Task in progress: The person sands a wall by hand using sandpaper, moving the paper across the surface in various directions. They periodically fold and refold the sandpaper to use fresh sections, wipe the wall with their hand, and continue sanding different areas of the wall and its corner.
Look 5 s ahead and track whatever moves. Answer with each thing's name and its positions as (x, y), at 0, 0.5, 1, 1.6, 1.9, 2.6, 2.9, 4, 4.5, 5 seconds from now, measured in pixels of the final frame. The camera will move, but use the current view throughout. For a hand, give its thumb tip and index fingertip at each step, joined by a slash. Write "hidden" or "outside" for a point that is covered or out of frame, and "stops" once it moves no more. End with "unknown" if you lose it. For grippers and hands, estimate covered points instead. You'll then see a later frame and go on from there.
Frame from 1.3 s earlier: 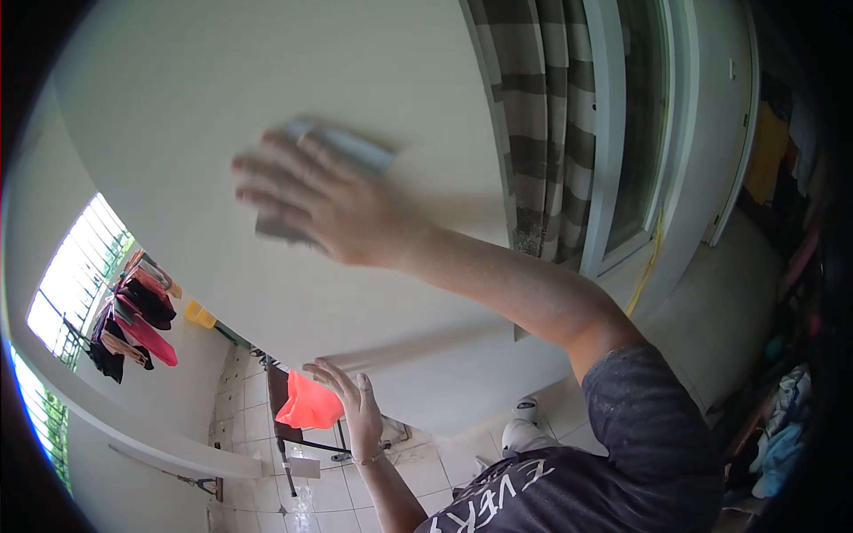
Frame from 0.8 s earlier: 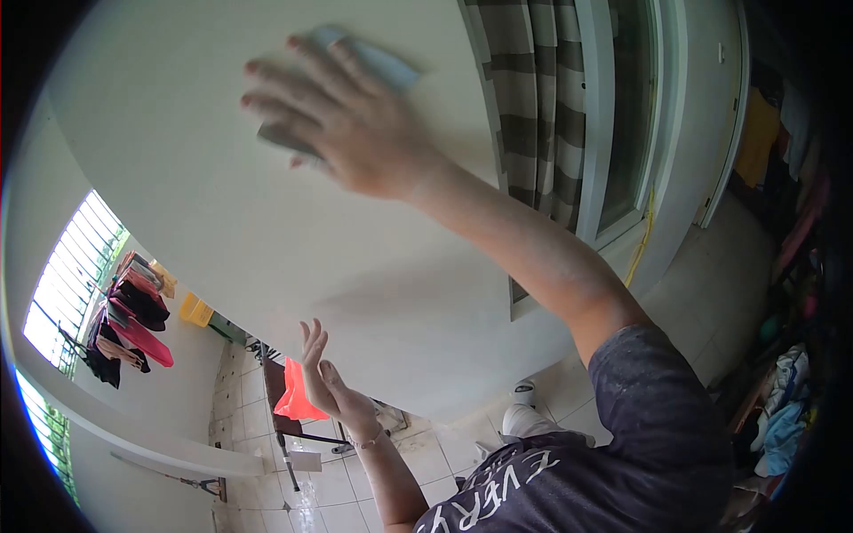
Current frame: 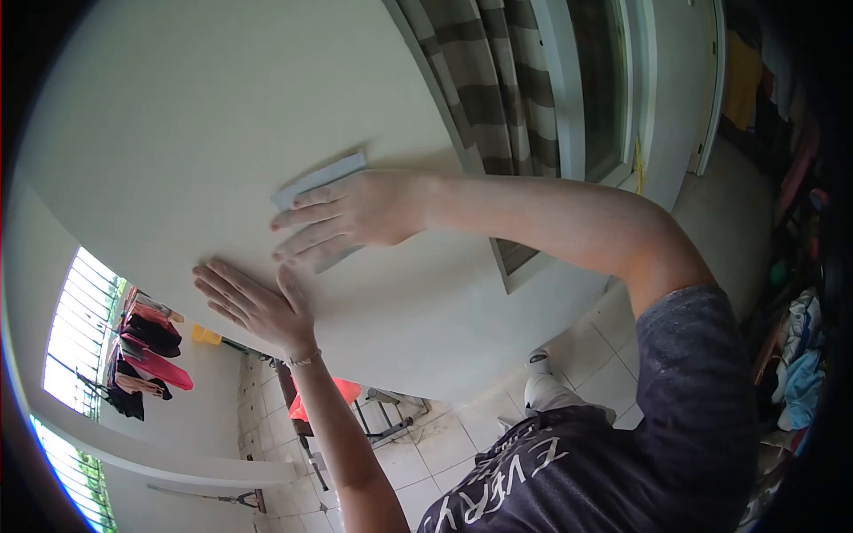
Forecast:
gray sandpaper sheet: (327, 209) (292, 200) (190, 149) (191, 200) (188, 27) (115, 101) (239, 77) (186, 291) (108, 252) (88, 244)
left hand: (271, 271)/(209, 267) (225, 287)/(170, 297) (200, 329)/(202, 317) (298, 299)/(242, 298) (298, 313)/(248, 312) (306, 284)/(247, 304) (304, 316)/(257, 323) (321, 343)/(272, 337) (330, 373)/(278, 353) (343, 379)/(294, 367)
right hand: (341, 228)/(294, 256) (315, 215)/(264, 244) (217, 193)/(170, 212) (218, 220)/(186, 247) (186, 64)/(144, 46) (119, 137)/(85, 122) (244, 106)/(196, 102) (204, 295)/(169, 317) (124, 281)/(99, 284) (115, 292)/(85, 285)

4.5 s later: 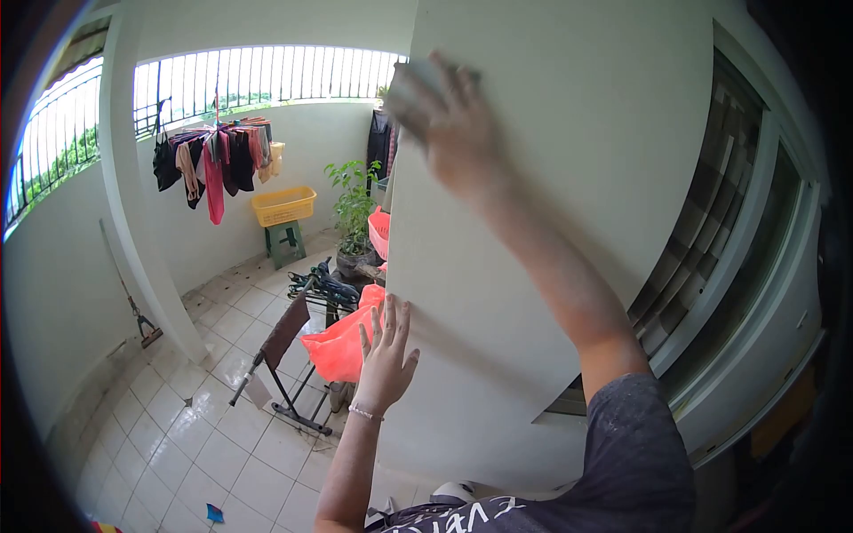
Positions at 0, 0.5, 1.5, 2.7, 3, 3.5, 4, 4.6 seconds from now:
gray sandpaper sheet: (429, 104) (424, 77) (429, 45) (433, 47) (399, 310) (467, 359) (538, 382) (555, 412)
left hand: (416, 354)/(406, 304) (414, 367)/(391, 322) unknown
right hand: (410, 132)/(387, 102) (393, 124)/(376, 84) (396, 85)/(388, 43) (414, 90)/(393, 49) (410, 323)/(376, 311) (472, 375)/(446, 365) (518, 397)/(528, 371) (543, 423)/(555, 399)

